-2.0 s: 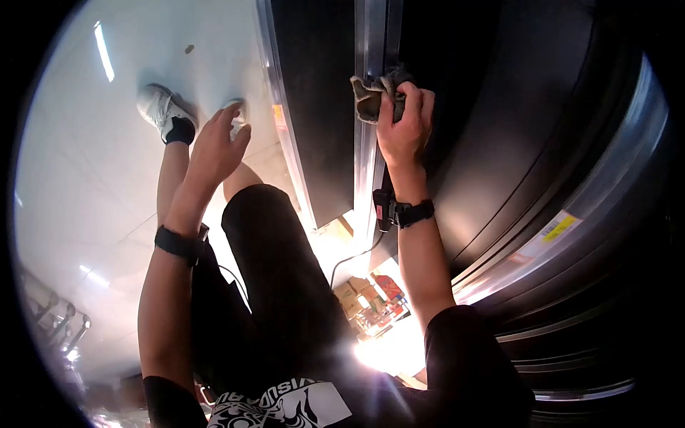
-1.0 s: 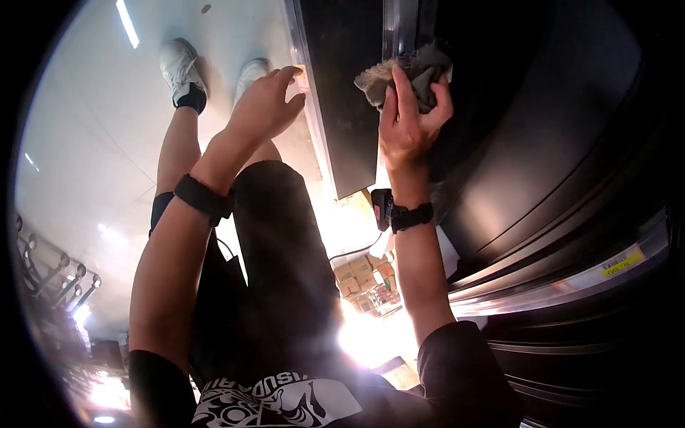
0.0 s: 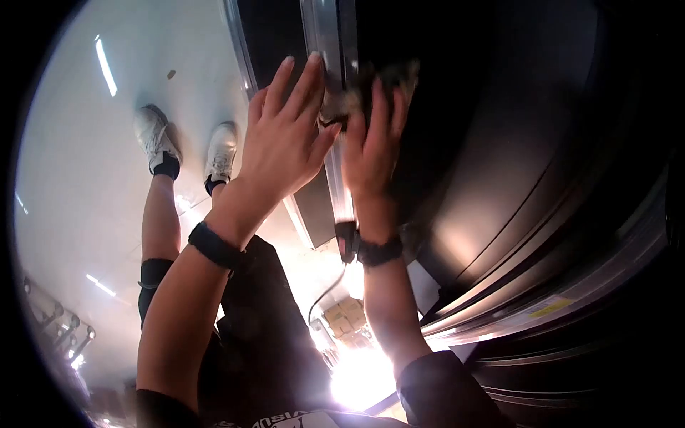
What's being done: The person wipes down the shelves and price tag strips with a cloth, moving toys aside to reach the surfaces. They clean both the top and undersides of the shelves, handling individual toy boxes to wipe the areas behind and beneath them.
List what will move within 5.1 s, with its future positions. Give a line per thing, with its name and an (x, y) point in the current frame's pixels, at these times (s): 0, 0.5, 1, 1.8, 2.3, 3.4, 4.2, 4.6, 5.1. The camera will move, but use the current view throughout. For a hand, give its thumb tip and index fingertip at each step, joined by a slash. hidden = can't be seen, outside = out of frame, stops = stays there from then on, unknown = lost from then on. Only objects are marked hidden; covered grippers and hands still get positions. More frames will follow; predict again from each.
gray-brown cleaning cloth: (375, 92) (391, 113) (423, 148) (380, 250) (383, 226) (397, 263) (410, 249) (442, 157) (448, 165)
left hand: (332, 124)/(324, 75) (330, 125)/(314, 73) (312, 136)/(316, 81) (329, 133)/(327, 64) (346, 240)/(347, 213) (346, 240)/(338, 203) (345, 245)/(342, 206) (341, 240)/(344, 210) (326, 240)/(342, 207)
right hand: (356, 117)/(377, 88) (371, 120)/(392, 95) (411, 147)/(432, 149) (367, 249)/(375, 239) (369, 242)/(373, 223) (386, 246)/(392, 238) (411, 233)/(419, 235) (437, 156)/(454, 146) (444, 165)/(454, 152)

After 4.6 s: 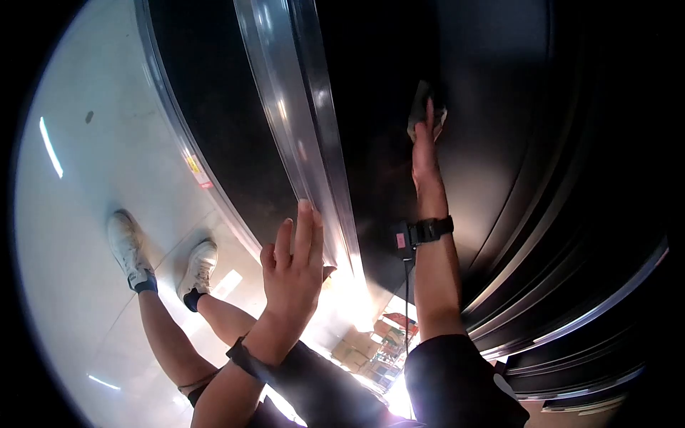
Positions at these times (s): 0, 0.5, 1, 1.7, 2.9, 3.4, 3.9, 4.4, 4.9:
gray-brown cleaning cloth: (426, 111) (432, 128) (427, 218) hidden (376, 327) (364, 312) (367, 322) (362, 296) (356, 272)
left hand: (326, 268)/(316, 217) (303, 274)/(311, 211) (315, 266)/(326, 217) (347, 311)/(354, 288) (359, 316)/(352, 308) (358, 314)/(352, 310) (358, 315)/(353, 314) (338, 317)/(337, 315) (148, 303)/(157, 296)
right hand: (422, 108)/(434, 97) (428, 128)/(432, 113) (432, 216)/(433, 202) (415, 259)/(420, 249) (378, 335)/(380, 331) (368, 311)/(370, 313) (372, 324)/(367, 322) (369, 296)/(364, 292) (357, 285)/(359, 274)

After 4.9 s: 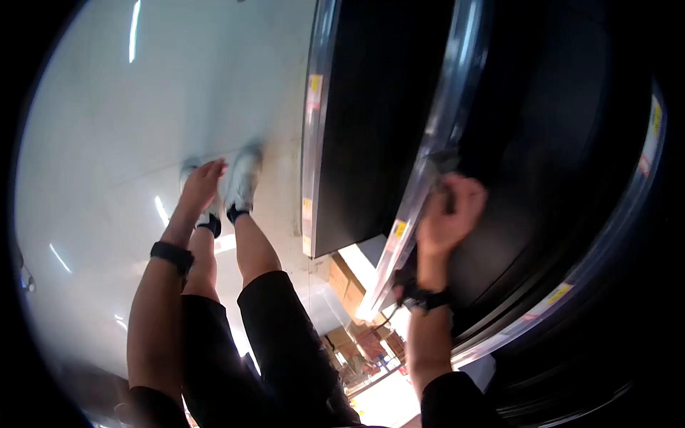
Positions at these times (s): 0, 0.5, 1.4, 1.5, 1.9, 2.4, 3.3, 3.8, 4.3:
gray-brown cleaning cloth: (443, 171) (323, 199) (364, 48) (368, 48) (367, 51) (415, 36) outside (433, 4) (424, 17)
left hand: (219, 158)/(223, 164) (88, 116)/(95, 116) outside outside outside outside outside stops
right hand: (439, 183)/(445, 172) (315, 187)/(326, 180) (368, 46)/(387, 43) (373, 46)/(393, 44) (371, 54)/(387, 46) (420, 31)/(430, 35) outside outside/(444, 1) (431, 10)/(440, 16)

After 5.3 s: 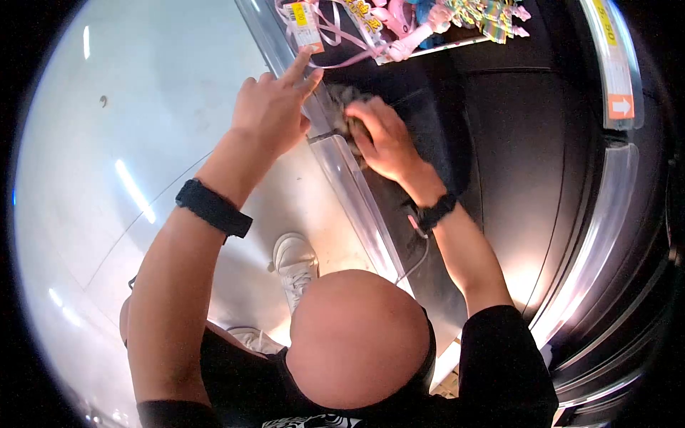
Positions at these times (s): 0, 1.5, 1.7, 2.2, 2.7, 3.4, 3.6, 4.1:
gray-brown cleaning cloth: (349, 116) (409, 204) (463, 172) (462, 122) (474, 220) (464, 123) (474, 225) (441, 257)
left hand: (296, 114)/(317, 75) (291, 93)/(316, 59) (296, 97)/(323, 63) (289, 103)/(313, 69) (302, 105)/(321, 71) (303, 111)/(316, 77) (296, 107)/(312, 74) (384, 124)/(406, 71)
right hand: (359, 130)/(356, 113) (427, 201)/(429, 183) (452, 180)/(460, 169) (468, 126)/(468, 111) (475, 214)/(481, 214) (464, 131)/(469, 118) (471, 225)/(482, 219) (455, 250)/(466, 234)

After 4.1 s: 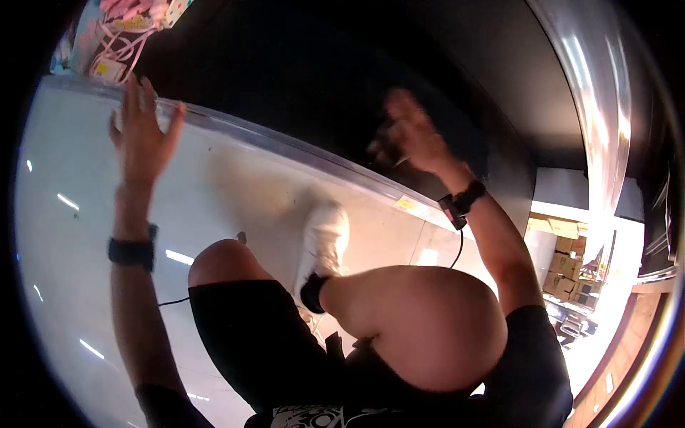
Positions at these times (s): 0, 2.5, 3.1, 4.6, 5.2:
gray-brown cleaning cloth: (390, 144) (414, 178) (495, 218) (489, 180) (451, 169)
left hand: (176, 111)/(146, 78) (207, 133)/(169, 99) (194, 135)/(166, 99) (288, 155)/(278, 95) (277, 152)/(269, 90)
right hand: (402, 125)/(398, 100) (390, 189)/(385, 167) (481, 209)/(487, 200) (486, 192)/(483, 178) (457, 178)/(449, 164)

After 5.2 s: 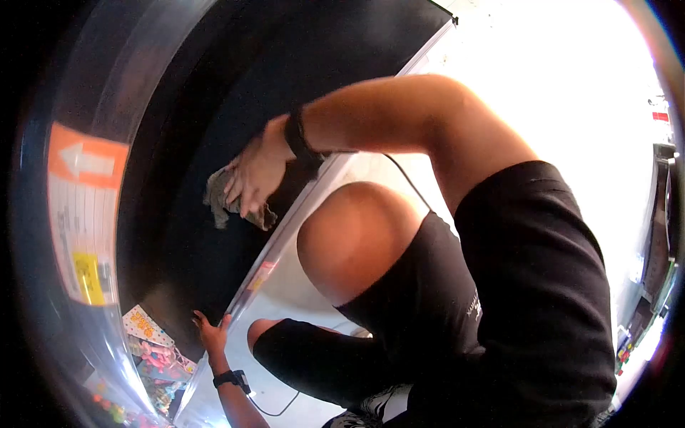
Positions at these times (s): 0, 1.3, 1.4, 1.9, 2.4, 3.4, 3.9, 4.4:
gray-brown cleaning cloth: (233, 198) (259, 69) (262, 60) (296, 14) (415, 16) outside hidden hidden
left hand: (227, 315)/(193, 309) (225, 317)/(196, 310) (225, 317)/(195, 309) (221, 319)/(198, 309) (227, 317)/(197, 309) (223, 326)/(198, 312) stops
right hand: (246, 185)/(231, 193) (272, 39)/(270, 28) (257, 75)/(254, 67) (297, 24)/(290, 12) (394, 28)/(391, 12) (350, 5)/outside outside outside

